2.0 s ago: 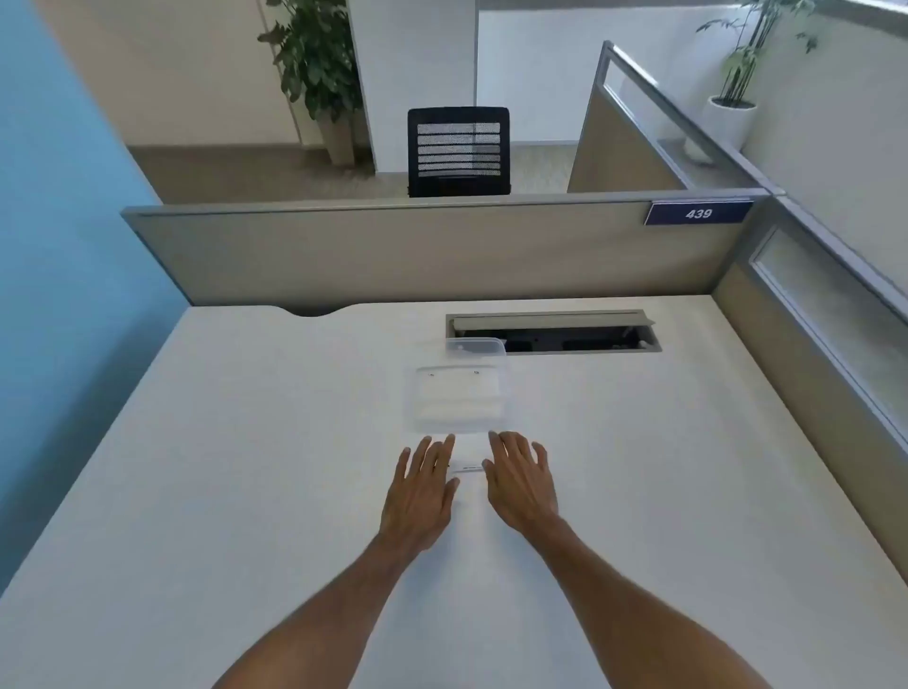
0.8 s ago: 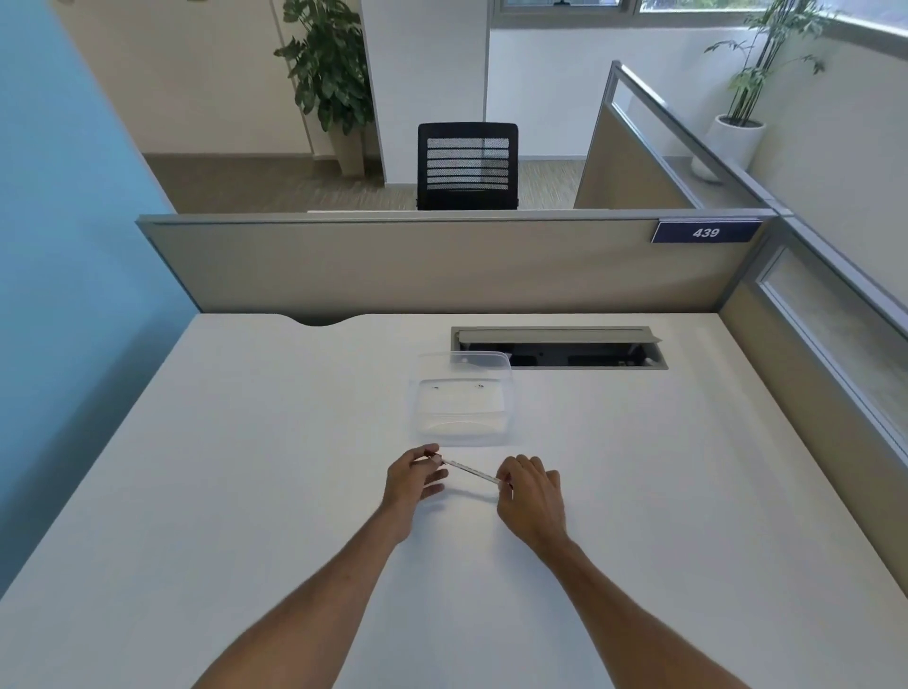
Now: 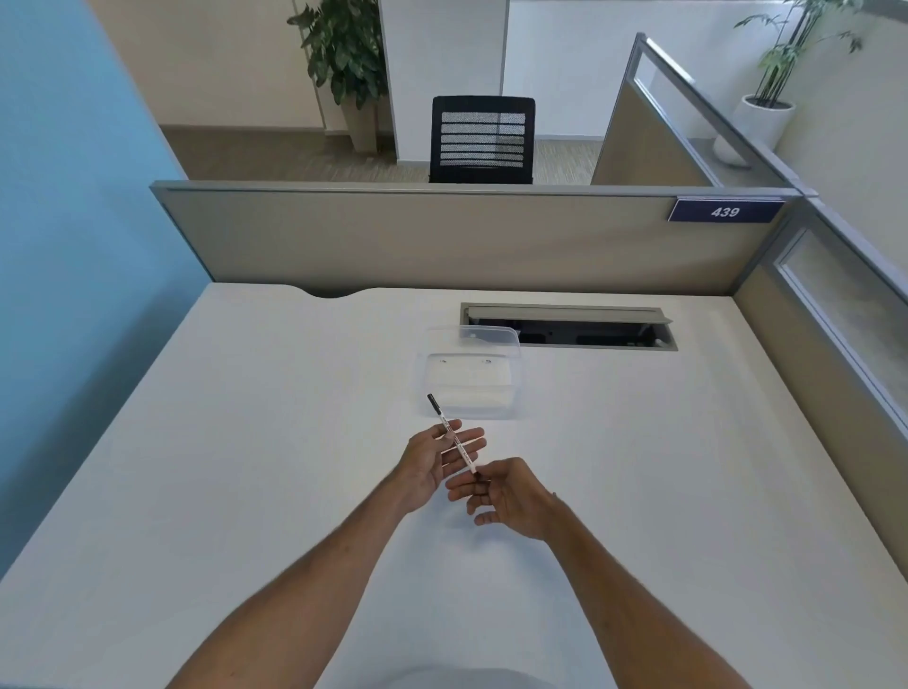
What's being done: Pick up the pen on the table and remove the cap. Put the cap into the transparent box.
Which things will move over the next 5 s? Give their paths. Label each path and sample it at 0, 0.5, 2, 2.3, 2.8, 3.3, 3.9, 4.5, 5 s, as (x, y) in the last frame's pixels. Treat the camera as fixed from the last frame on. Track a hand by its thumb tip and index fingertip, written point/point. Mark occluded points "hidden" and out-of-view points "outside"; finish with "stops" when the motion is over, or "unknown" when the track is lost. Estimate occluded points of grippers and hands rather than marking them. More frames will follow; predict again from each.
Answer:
white pen with black end: (453, 433) (449, 428) (446, 430) (439, 429) (439, 429) (433, 421) (423, 426) (418, 432) (420, 440)
short black pen cap: (477, 476) (475, 469) (472, 469) hidden hidden hidden (453, 465) (501, 457) (504, 461)
left hand: (454, 437)/(463, 430) (455, 431)/(457, 422) (446, 430)/(457, 424) (443, 430)/(444, 425) (448, 437)/(466, 437) (438, 427)/(452, 428) (425, 426)/(435, 421) (422, 436)/(422, 426) (424, 442)/(425, 434)
right hand: (478, 474)/(449, 490) (472, 469)/(453, 485) (472, 467)/(447, 486) (471, 463)/(460, 481) (463, 466)/(453, 482) (457, 462)/(446, 478) (457, 470)/(457, 477) (504, 467)/(510, 465) (510, 471)/(515, 469)

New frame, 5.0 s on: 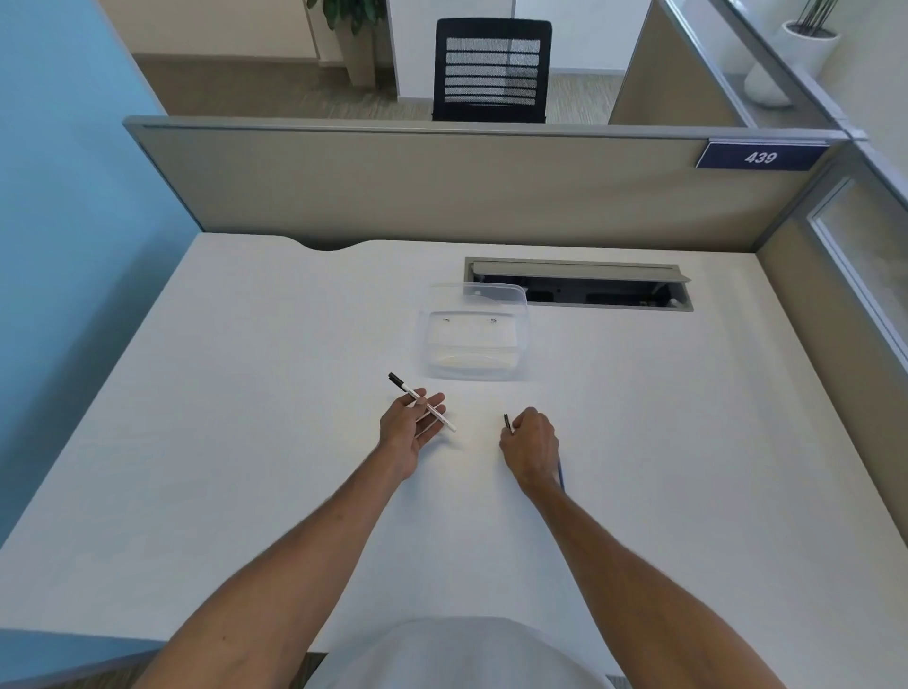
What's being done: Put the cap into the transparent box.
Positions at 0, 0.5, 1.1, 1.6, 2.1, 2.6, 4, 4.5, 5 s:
white pen with black end: (421, 402) (412, 402) (426, 396) (394, 362) (382, 391) (392, 396) (402, 383) (416, 396) (439, 426)
thin dark pen refill: hidden hidden (444, 437) (443, 444) (443, 444) (438, 437) (429, 335) stops
left hand: (425, 404)/(427, 396) (417, 405)/(416, 398) (430, 399)/(428, 393) (398, 369)/(397, 360) (384, 395)/(386, 384) (396, 400)/(398, 391) (405, 385)/(406, 378) (418, 400)/(421, 389) (443, 428)/(445, 422)
right hand: (513, 433)/(519, 432) (523, 427)/(520, 421) (517, 432)/(509, 425) (498, 431)/(486, 427) (464, 434)/(455, 434) (450, 441)/(448, 441) (459, 307)/(468, 313) (502, 335)/(497, 345) (565, 451)/(573, 467)

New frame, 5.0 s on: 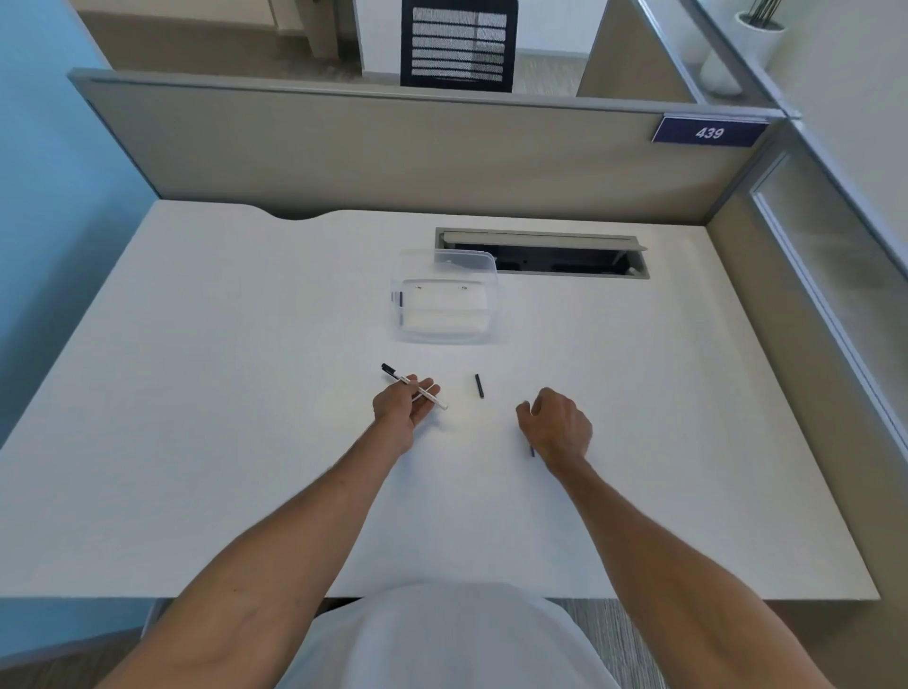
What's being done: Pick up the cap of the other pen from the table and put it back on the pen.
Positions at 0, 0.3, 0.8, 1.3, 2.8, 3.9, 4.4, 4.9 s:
white pen with black end: (413, 386) (407, 394) (390, 389) (379, 374) (391, 358) (380, 361) (388, 363) (389, 359)
thin dark pen refill: (532, 449) (526, 423) (492, 404) (430, 384) (423, 364) hidden hidden hidden
left hand: (417, 388)/(419, 382) (411, 396)/(412, 388) (395, 391)/(396, 386) (382, 375)/(387, 371) (392, 358)/(394, 355) (384, 362)/(385, 356) (397, 366)/(393, 357) (398, 360)/(394, 355)
right hand: (532, 404)/(540, 419) (531, 430)/(539, 432) (502, 412)/(502, 416) (439, 389)/(441, 386) (415, 370)/(412, 361) (504, 398)/(492, 377) (483, 389)/(490, 387) (483, 389)/(483, 390)

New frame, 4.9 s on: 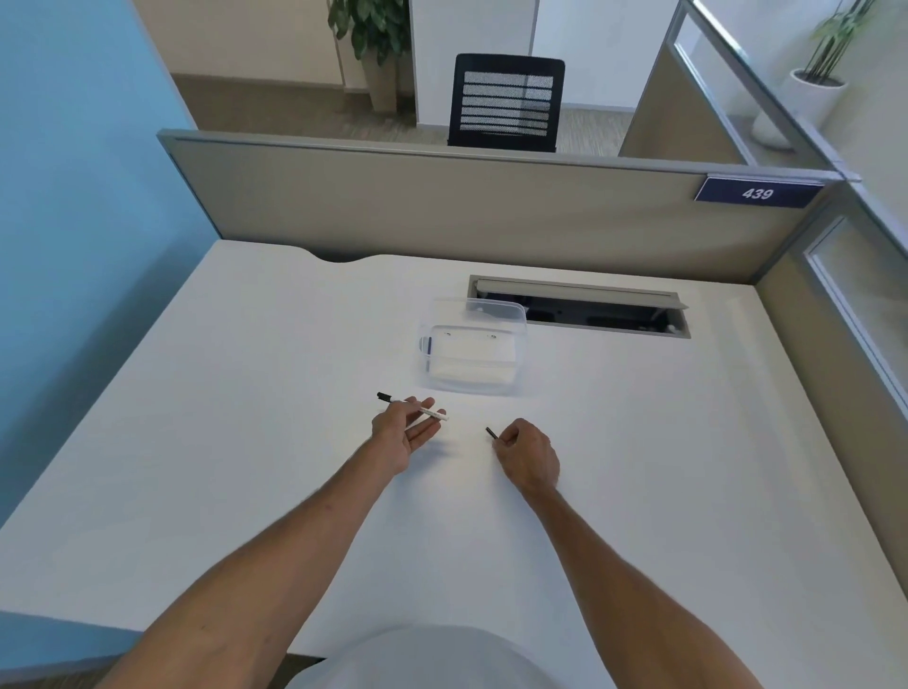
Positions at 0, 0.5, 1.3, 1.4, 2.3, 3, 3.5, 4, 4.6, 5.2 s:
white pen with black end: (411, 406) (409, 405) (422, 405) (422, 404) (469, 406) (515, 415) (534, 414) (532, 418) (497, 415) (474, 420)
short black pen cap: (492, 435) (454, 416) hidden hidden hidden hidden hidden hidden hidden hidden
left hand: (420, 409)/(417, 403) (418, 408)/(414, 404) (428, 408)/(426, 400) (429, 408)/(425, 399) (445, 418)/(449, 414) (484, 441)/(485, 433) (505, 449)/(509, 446) (505, 452)/(511, 448) (476, 433)/(472, 430) (445, 418)/(444, 415)
right hand: (505, 444)/(505, 445) (462, 427)/(467, 424) (455, 427)/(463, 417) (453, 427)/(461, 416) (501, 397)/(500, 400) (562, 382)/(514, 391) (561, 376)/(549, 419) (554, 387)/(552, 420) (526, 401)/(525, 393) (508, 427)/(503, 422)

